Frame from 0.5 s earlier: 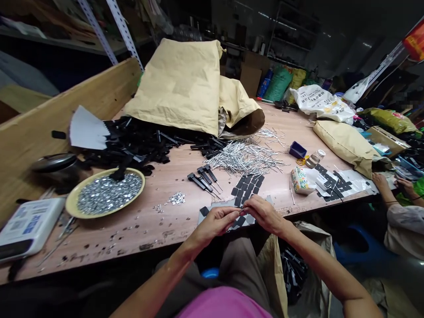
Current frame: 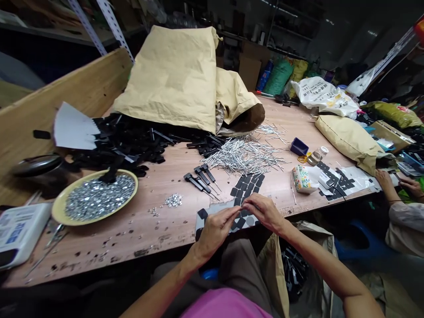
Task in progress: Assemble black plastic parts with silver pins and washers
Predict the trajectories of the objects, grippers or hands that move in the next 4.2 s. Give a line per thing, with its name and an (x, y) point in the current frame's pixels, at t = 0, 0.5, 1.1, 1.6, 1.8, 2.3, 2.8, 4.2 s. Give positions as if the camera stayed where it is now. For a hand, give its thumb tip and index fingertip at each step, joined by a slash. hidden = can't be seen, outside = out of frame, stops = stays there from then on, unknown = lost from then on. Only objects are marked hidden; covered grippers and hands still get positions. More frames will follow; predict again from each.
black plastic part with silver pin: (241, 208) (240, 198) (240, 203) (242, 201) (243, 203) (245, 203) (245, 207) (212, 180)
left hand: (238, 214)/(244, 210) (238, 205)/(242, 200) (239, 207)/(244, 208) (236, 208)/(243, 204) (237, 209)/(244, 205) (240, 207)/(246, 204) (242, 210)/(248, 208) (214, 184)/(221, 186)
right hand: (243, 206)/(241, 209) (243, 196)/(236, 197) (244, 203)/(238, 204) (245, 202)/(241, 204) (245, 203)/(243, 207) (245, 197)/(248, 206) (242, 206)/(247, 206) (260, 186)/(258, 188)

